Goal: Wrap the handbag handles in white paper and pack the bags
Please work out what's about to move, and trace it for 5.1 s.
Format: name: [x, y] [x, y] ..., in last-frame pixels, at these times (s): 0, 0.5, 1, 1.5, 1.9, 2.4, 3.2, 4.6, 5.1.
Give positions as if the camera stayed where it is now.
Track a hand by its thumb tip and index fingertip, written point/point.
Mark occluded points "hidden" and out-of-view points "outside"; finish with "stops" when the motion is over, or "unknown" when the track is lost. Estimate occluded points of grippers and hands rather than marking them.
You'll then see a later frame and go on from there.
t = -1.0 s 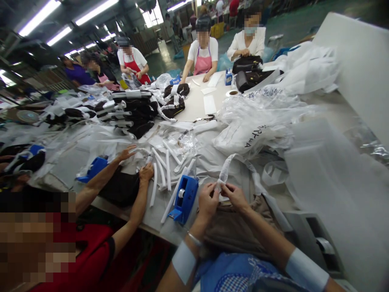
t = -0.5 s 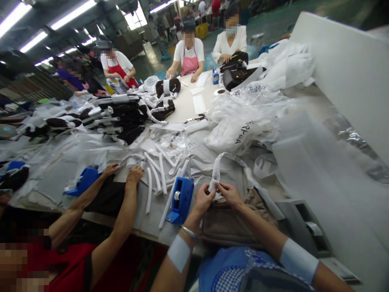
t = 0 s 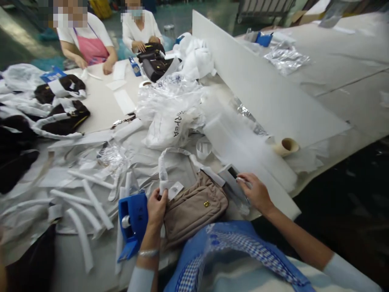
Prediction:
piece of clear tape: hidden hidden hidden [271, 210] [264, 206] [180, 191] [166, 188] hidden hidden
left hand: [167, 190]/[165, 187] [168, 190]/[165, 187] [167, 190]/[164, 187] [167, 190]/[164, 187] [166, 189]/[164, 186] [166, 190]/[165, 187] [167, 192]/[165, 187] [169, 192]/[165, 188] [166, 190]/[155, 182]
right hand: [237, 182]/[234, 178] [255, 191]/[252, 193] [272, 197]/[268, 199] [272, 207]/[270, 209] [265, 211]/[265, 213] [181, 194]/[182, 194] [166, 189]/[168, 192] [169, 188]/[167, 185] [166, 183]/[165, 183]

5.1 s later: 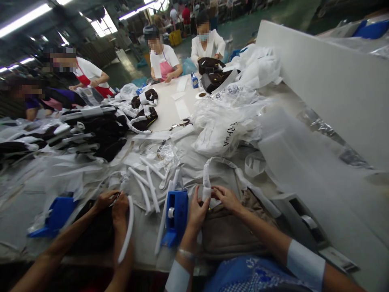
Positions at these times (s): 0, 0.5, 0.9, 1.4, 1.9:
right hand: [211, 191]/[208, 190] [209, 188]/[208, 183] [244, 227]/[237, 216] [335, 207]/[339, 199] [342, 208]/[337, 201]

